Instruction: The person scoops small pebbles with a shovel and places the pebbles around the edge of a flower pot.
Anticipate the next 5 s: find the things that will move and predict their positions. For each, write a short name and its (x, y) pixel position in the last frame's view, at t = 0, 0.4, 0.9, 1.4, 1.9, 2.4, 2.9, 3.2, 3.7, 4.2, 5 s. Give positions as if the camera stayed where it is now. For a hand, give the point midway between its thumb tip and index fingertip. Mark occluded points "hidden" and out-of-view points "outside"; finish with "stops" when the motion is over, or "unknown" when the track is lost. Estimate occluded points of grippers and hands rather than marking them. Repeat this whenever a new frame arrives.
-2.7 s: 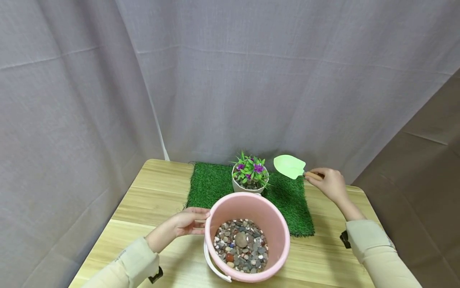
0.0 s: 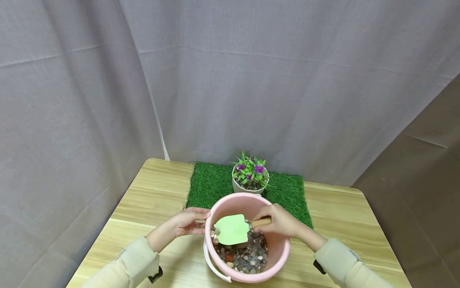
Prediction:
light green shovel with wooden handle: (239, 228) (246, 220) (256, 202) (265, 194) (274, 192) (274, 193) (260, 190) (254, 186) (252, 183) (256, 185) (278, 197)
small bunch of pebbles: (215, 234) (223, 219) (236, 197) (246, 187) (257, 184) (257, 185) hidden hidden hidden hidden hidden
right hand: (261, 225) (270, 218) (280, 204) (288, 198) (295, 197) (296, 197) (279, 194) (273, 189) (270, 187) (276, 189) (298, 204)

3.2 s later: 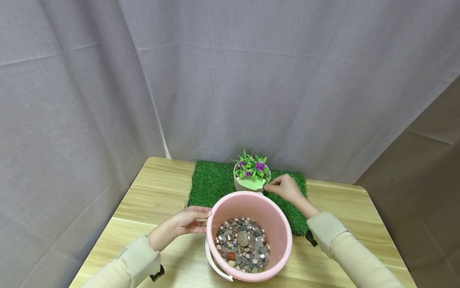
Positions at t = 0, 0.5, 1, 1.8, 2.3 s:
light green shovel with wooden handle: (256, 184) (253, 181) (257, 183) (280, 195) (293, 210)
left hand: (223, 213) (223, 213) (222, 212) (217, 212) (203, 214)
right hand: (274, 187) (272, 184) (277, 186) (300, 201) (308, 217)

